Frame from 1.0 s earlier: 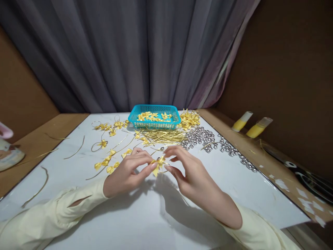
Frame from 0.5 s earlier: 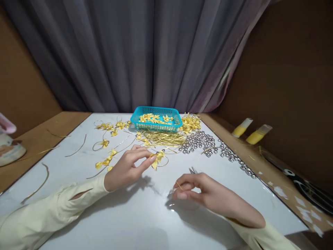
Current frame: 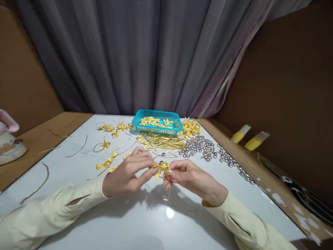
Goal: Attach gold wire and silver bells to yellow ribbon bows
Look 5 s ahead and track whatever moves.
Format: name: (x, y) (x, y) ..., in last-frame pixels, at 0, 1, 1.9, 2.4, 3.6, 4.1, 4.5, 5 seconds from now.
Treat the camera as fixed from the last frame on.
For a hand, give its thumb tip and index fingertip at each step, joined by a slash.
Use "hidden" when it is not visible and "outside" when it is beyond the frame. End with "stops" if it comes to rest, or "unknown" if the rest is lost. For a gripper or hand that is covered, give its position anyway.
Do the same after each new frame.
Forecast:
yellow ribbon bow with silver bell: (161, 169) (161, 167) (159, 162) (159, 166) (160, 170) (158, 167) (157, 163) (151, 177)
gold wire tie: (165, 176) (165, 176) (163, 173) (163, 174) (167, 177) (166, 176) (163, 172) (146, 180)
thin gold strand: (168, 189) (180, 188) (166, 192) (168, 193) (208, 155) (222, 158) (249, 239) (199, 197)
left hand: (157, 169)/(157, 176) (157, 169)/(157, 176) (155, 165)/(156, 171) (155, 168)/(157, 173) (157, 170)/(156, 180) (157, 163)/(153, 180) (157, 159)/(153, 174) (148, 175)/(142, 181)
right hand: (170, 174)/(166, 178) (175, 172)/(173, 179) (163, 169)/(162, 168) (157, 176)/(159, 176) (220, 146)/(215, 148) (228, 155)/(225, 161) outside (214, 198)/(221, 211)

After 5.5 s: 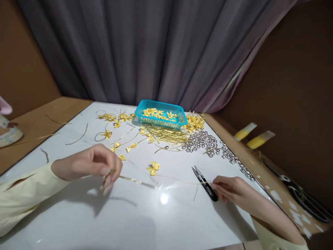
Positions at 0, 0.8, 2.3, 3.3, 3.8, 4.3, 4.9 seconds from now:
gold wire tie: (134, 181) (164, 185) (164, 189) stops
thin gold strand: (197, 186) (191, 183) stops
left hand: (110, 173)/(102, 186) (160, 182)/(158, 189) (161, 189)/(160, 198) (163, 187)/(162, 196) stops
right hand: (211, 184)/(216, 196) (169, 185)/(163, 185) (173, 190)/(165, 179) (171, 191)/(164, 184) (169, 193)/(161, 190) (172, 191)/(160, 186) (171, 192)/(161, 186)

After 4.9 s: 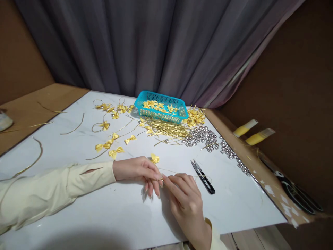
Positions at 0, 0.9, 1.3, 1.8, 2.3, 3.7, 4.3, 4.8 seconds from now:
yellow ribbon bow with silver bell: (155, 158) (155, 158) (155, 158) (155, 158) (155, 158) (155, 158) (150, 164) (177, 168)
gold wire tie: (161, 181) (159, 179) (161, 180) (162, 180) (162, 180) (163, 180) (164, 179) (192, 175)
left hand: (164, 177)/(162, 186) (164, 174)/(161, 186) (163, 176)/(161, 185) (162, 178)/(159, 186) (162, 178)/(160, 185) (165, 175)/(161, 184) (156, 161)/(153, 160) (175, 163)/(176, 165)
right hand: (170, 184)/(161, 178) (168, 183)/(162, 180) (169, 183)/(162, 180) (168, 182)/(162, 179) (169, 184)/(162, 181) (173, 184)/(164, 179) (175, 176)/(169, 176) (195, 174)/(192, 173)

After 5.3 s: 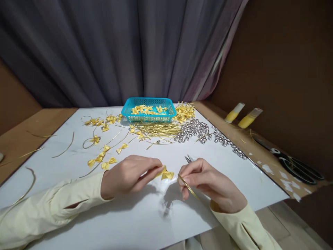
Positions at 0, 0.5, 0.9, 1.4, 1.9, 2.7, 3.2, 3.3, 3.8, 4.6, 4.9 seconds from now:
yellow ribbon bow with silver bell: (165, 173) (162, 163) (161, 162) (156, 149) (161, 165) (162, 158) stops
gold wire tie: (186, 185) (165, 203) (153, 238) (201, 215) (164, 174) (165, 173) (164, 177) (164, 178) (162, 185) (162, 189) (162, 191)
left hand: (161, 170)/(162, 170) (156, 164)/(161, 163) (156, 160)/(158, 160) (152, 146)/(153, 147) (157, 163)/(160, 165) (164, 175)/(164, 179) (161, 177)/(165, 177) (161, 178)/(166, 179) (159, 179)/(163, 185) (158, 188)/(158, 197) (157, 189)/(156, 198)
right hand: (183, 181)/(181, 183) (167, 192)/(164, 206) (160, 228)/(145, 244) (207, 202)/(194, 203) (170, 168)/(163, 173) (172, 173)/(168, 177) (172, 179)/(165, 182) (172, 181)/(165, 185) (168, 183)/(162, 186) (172, 185)/(163, 191) (174, 187)/(163, 194)

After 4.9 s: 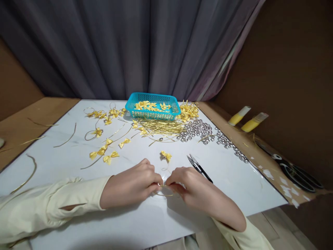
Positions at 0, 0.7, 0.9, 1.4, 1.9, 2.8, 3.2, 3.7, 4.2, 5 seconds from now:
gold wire tie: (164, 188) (161, 190) (160, 190) (160, 190) (161, 190) (162, 192) (165, 185) (166, 190) (166, 188) (174, 169)
left hand: (159, 186)/(158, 195) (157, 186)/(154, 197) (156, 185)/(152, 196) (156, 185)/(154, 195) (156, 185)/(153, 195) (157, 183)/(151, 195) (161, 183)/(163, 190) (162, 186)/(163, 195) (161, 185)/(160, 196) (165, 145)/(158, 151)
right hand: (177, 185)/(164, 191) (171, 189)/(168, 199) (171, 190)/(165, 198) (169, 186)/(164, 196) (169, 186)/(165, 198) (165, 186)/(163, 197) (168, 186)/(164, 194) (167, 191)/(165, 195) (167, 188)/(164, 193) (177, 167)/(177, 175)

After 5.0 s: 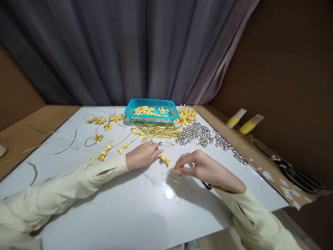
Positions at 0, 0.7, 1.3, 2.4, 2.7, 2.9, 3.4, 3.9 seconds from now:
gold wire tie: (173, 172) (176, 163) (174, 164) (173, 163) (173, 163) (173, 163) (170, 165) (167, 166)
left hand: (164, 149)/(158, 155) (166, 154)/(164, 160) (169, 159)/(168, 163) (170, 163)/(168, 168) (166, 163)/(167, 168) (169, 162)/(166, 169) (168, 157)/(165, 163) (162, 158)/(159, 165)
right hand: (176, 170)/(176, 179) (177, 163)/(175, 166) (176, 163)/(174, 168) (176, 163)/(173, 168) (176, 163)/(173, 168) (177, 163)/(175, 167) (174, 163)/(171, 163) (173, 161)/(171, 165)

